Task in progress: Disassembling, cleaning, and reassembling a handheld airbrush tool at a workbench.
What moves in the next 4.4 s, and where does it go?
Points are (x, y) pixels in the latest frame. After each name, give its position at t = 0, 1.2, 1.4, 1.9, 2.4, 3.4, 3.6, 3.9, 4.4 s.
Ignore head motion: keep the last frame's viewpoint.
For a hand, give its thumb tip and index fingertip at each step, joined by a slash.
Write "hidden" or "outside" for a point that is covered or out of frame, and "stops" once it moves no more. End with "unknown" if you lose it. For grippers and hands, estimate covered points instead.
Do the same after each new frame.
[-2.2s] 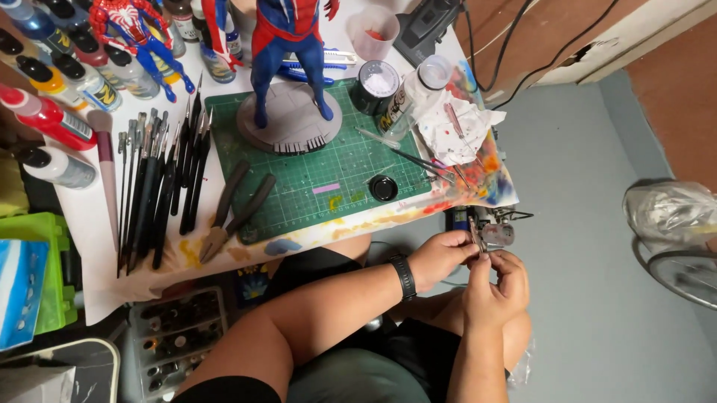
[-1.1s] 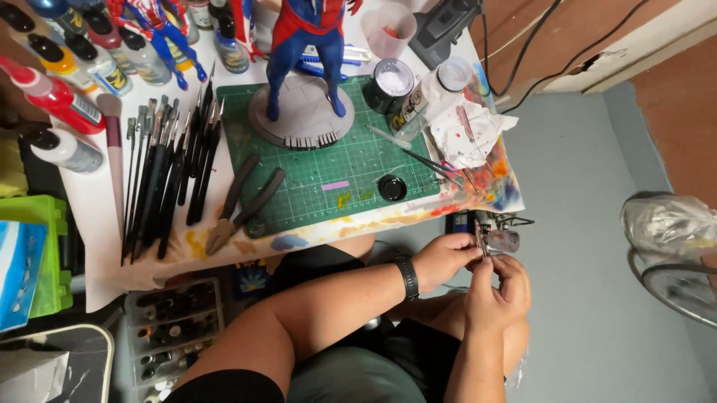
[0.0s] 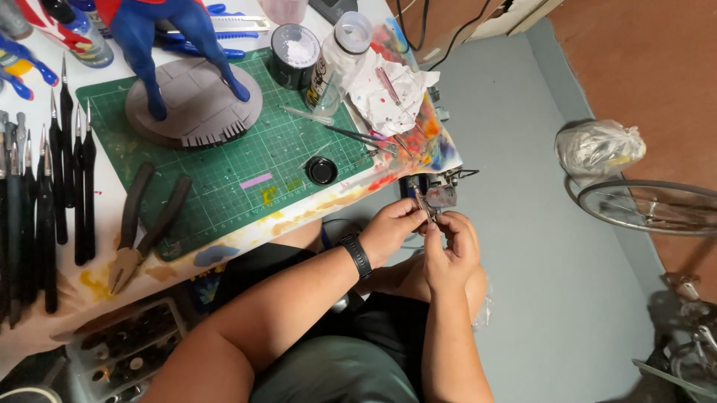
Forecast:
silver airbrush with clear cup: (426, 207) (425, 213) (423, 210) (426, 216) (424, 220) stops
right hand: (434, 221)/(438, 219) (426, 224)/(435, 220) (426, 224)/(433, 219) (423, 229)/(438, 214) (421, 230)/(433, 217) (433, 231)/(439, 217) (425, 232)/(437, 219) stops

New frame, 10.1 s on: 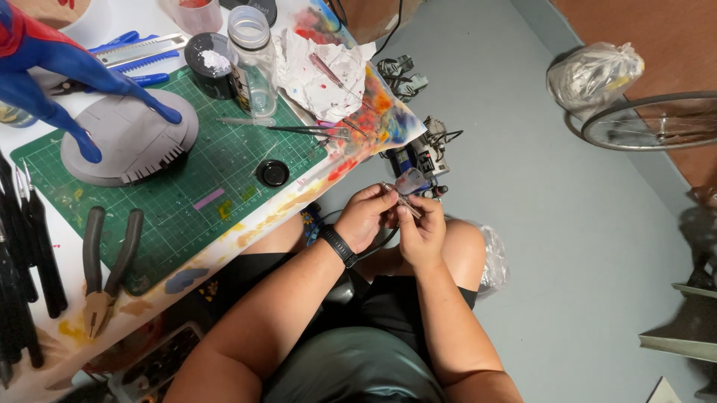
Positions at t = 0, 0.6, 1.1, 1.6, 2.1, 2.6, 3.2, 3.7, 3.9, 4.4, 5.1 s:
silver airbrush with clear cup: (402, 199) (397, 193) (391, 204) (390, 207) (390, 205) (390, 205) (395, 195) (383, 196) stops
left hand: (400, 193)/(398, 197) (366, 163)/(379, 168) (341, 159)/(372, 163) (339, 159)/(372, 162) (334, 158)/(370, 161) (336, 158)/(374, 161) (387, 191)/(400, 193) (376, 188)/(385, 189) (379, 189)/(385, 190) stops
right hand: (402, 209)/(413, 201) (398, 201)/(407, 190) (395, 212)/(401, 204) (394, 213)/(400, 206) (396, 211)/(400, 203) (395, 212)/(401, 205) (395, 203)/(403, 195) (379, 206)/(390, 189) stops

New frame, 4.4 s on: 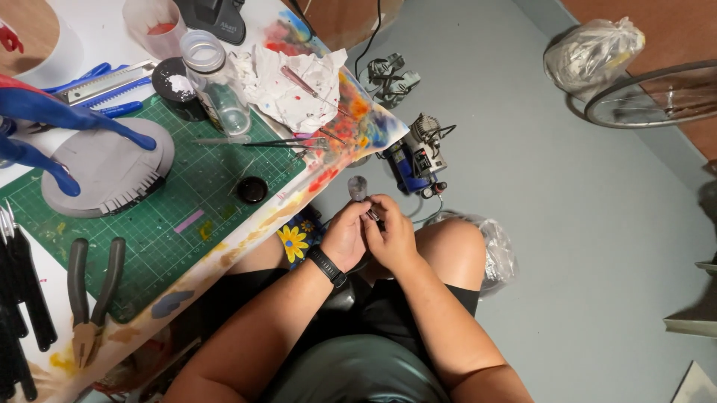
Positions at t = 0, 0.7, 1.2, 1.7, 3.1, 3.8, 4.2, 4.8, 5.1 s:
right hand: (365, 214)/(375, 198) (364, 215)/(374, 198) (362, 216)/(372, 198) (365, 218)/(375, 193) (365, 218)/(371, 195) (364, 219)/(373, 194) (366, 218)/(377, 191) (336, 176)/(330, 171) (309, 153)/(304, 150)

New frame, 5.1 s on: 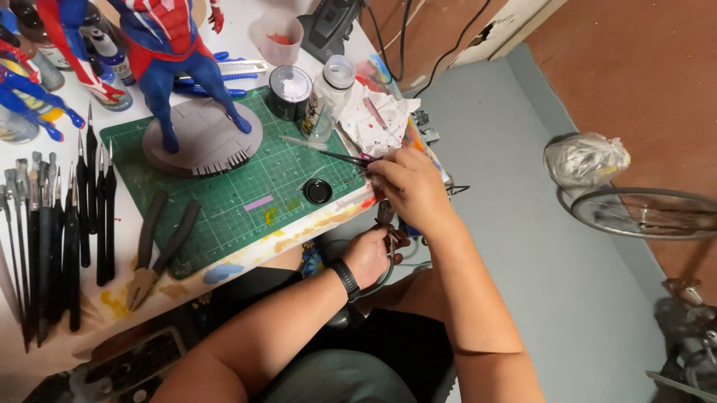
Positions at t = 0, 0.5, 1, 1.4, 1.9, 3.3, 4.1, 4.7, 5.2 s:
silver airbrush with clear cup: (389, 231) (394, 233) (392, 232) (392, 233) (391, 232) (397, 239) (405, 243) stops
thin metal needle guide: (403, 164) (422, 168) (429, 182) (435, 194) (441, 208) (415, 253) (411, 258) hidden hidden
left hand: (391, 226)/(397, 228) (394, 224)/(394, 231) (394, 226)/(398, 229) (392, 228)/(398, 229) (390, 226)/(396, 229) (394, 237)/(401, 228) (400, 233)/(408, 235) (399, 235)/(406, 236) (403, 238)/(407, 238)
right hand: (374, 173)/(371, 169) (411, 162)/(411, 160) (394, 163)/(400, 164) (388, 159)/(394, 159) (434, 210)/(435, 210) (417, 262)/(422, 239) (410, 266)/(422, 259) (408, 266)/(426, 243) (404, 253)/(409, 242)

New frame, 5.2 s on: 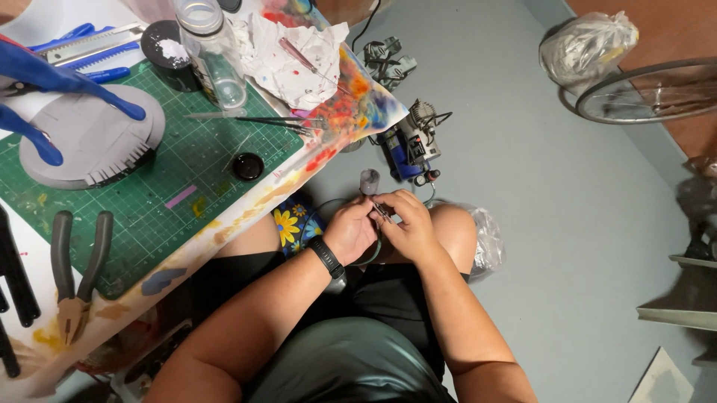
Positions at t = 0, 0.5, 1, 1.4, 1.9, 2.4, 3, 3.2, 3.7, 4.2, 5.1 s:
silver airbrush with clear cup: (374, 204) (376, 205) (375, 203) (376, 204) (376, 205) (368, 194) (370, 204) (365, 200) (355, 190) stops
small metal spring fitting: (315, 123) (315, 123) (315, 123) (315, 123) (315, 123) (315, 123) (317, 126) (318, 127) (382, 153) (408, 179) (397, 201)
left hand: (373, 193)/(378, 192) (375, 192)/(379, 191) (375, 195)/(380, 193) (373, 195)/(380, 193) (376, 195)/(383, 193) (365, 187)/(371, 192) (364, 184)/(374, 188) (362, 183)/(371, 187) (355, 181)/(360, 185) stops
right hand: (371, 212)/(374, 199) (371, 212)/(374, 200) (371, 214)/(375, 201) (370, 214)/(374, 200) (370, 214)/(374, 200) (347, 164)/(344, 158) (313, 135)/(315, 132) (320, 133)/(321, 129) (380, 155)/(378, 159) (409, 186)/(410, 186) (398, 204)/(392, 194)

